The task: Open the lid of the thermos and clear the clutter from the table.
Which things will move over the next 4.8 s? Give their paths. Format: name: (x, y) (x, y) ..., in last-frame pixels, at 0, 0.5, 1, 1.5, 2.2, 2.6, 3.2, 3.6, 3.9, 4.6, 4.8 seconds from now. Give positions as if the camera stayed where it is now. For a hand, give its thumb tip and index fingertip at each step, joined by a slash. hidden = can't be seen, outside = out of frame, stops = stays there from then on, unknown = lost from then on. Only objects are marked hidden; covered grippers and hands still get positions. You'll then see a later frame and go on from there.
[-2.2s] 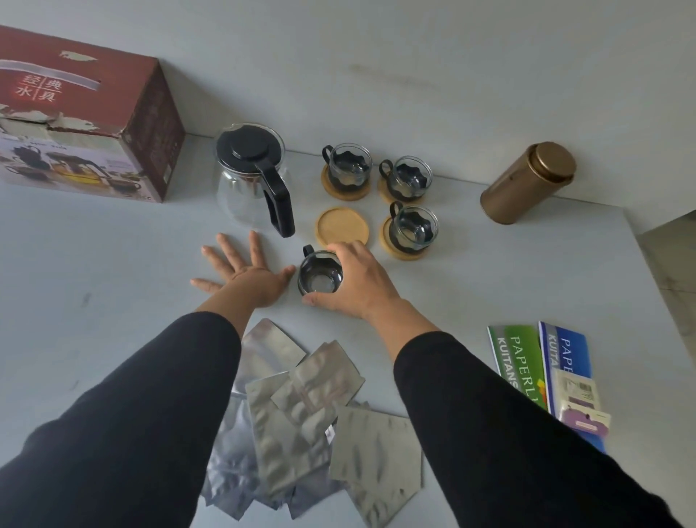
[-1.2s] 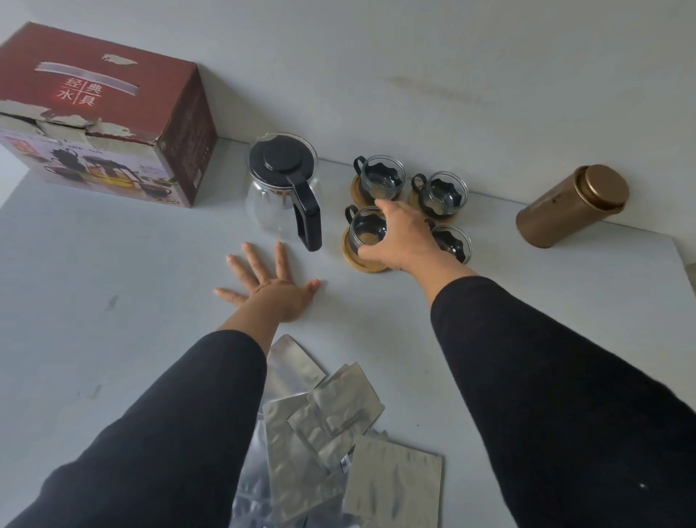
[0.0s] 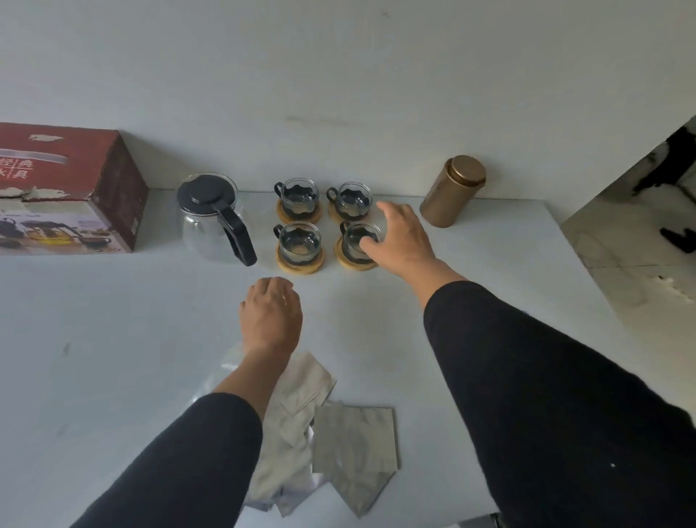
round bronze thermos lid: (467, 171) (469, 168) (451, 172) (450, 173) (471, 152) (481, 219) (445, 250) (444, 253) (444, 253) (453, 255) (453, 255)
left hand: (285, 285)/(287, 284) (429, 230)/(420, 220) (475, 199)/(437, 171) (475, 201)/(440, 176) (474, 201)/(442, 172) (430, 248)/(415, 217) (414, 269)/(407, 239) (413, 269)/(408, 238) (414, 269)/(408, 238) (391, 295)/(379, 275) (342, 333)/(328, 309)
right hand: (362, 236)/(378, 200) (450, 193)/(465, 166) (445, 167)/(464, 160) (446, 166)/(460, 159) (472, 146)/(478, 139) (480, 215)/(492, 203) (440, 252)/(450, 235) (439, 254)/(447, 237) (436, 256)/(445, 235) (420, 280)/(437, 253) (381, 338)/(404, 304)

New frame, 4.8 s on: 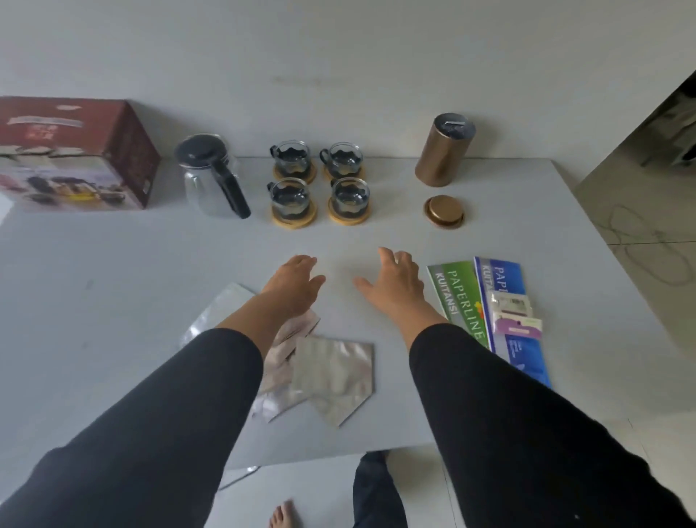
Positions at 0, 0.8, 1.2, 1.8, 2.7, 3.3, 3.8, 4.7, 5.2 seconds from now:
pile of silver foil pouches: (299, 359) (256, 362) (252, 372) (250, 376) (339, 349) outside (674, 502) (546, 503) (546, 503)
left hand: (321, 272)/(312, 254) (249, 361)/(209, 326) (253, 365)/(233, 330) (243, 354)/(240, 342) (335, 313)/(327, 303) outside (643, 472)/(648, 469) (593, 481)/(592, 469) outside
right hand: (356, 277)/(382, 248) (273, 377)/(334, 325) (254, 360)/(299, 308) (272, 349)/(277, 327) (357, 326)/(367, 316) outside (673, 499)/(675, 502) (617, 518)/(625, 498) outside

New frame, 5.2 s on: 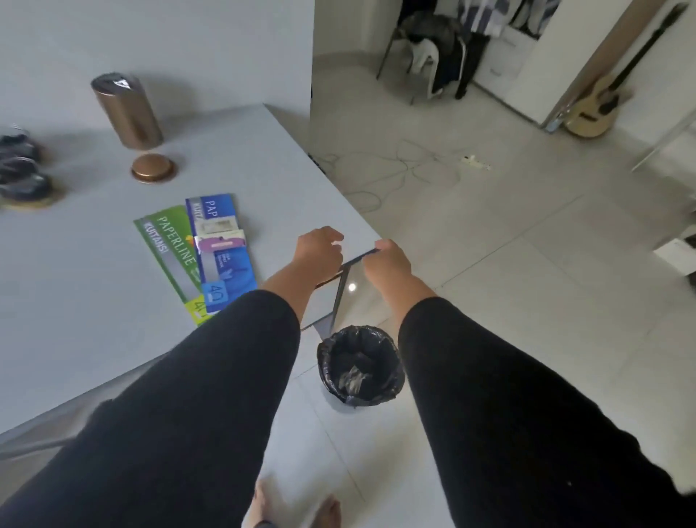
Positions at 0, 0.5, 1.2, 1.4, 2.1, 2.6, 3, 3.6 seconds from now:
stack of blue and green receipt books with small packets: (202, 253) (202, 253) (212, 263) (209, 262) (202, 270) (226, 224) (230, 175) (220, 161)
left hand: (332, 242)/(338, 234) (174, 254)/(165, 255) (158, 233)/(156, 244) (164, 229)/(167, 240) (176, 246)/(165, 251) (203, 195)/(197, 202) (208, 151)/(205, 158) (198, 138)/(192, 145)
right hand: (370, 257)/(376, 242) (244, 247)/(257, 256) (212, 228)/(230, 236) (205, 237)/(211, 233) (193, 249)/(207, 250) (218, 203)/(232, 205) (218, 155)/(233, 156) (211, 141)/(223, 145)

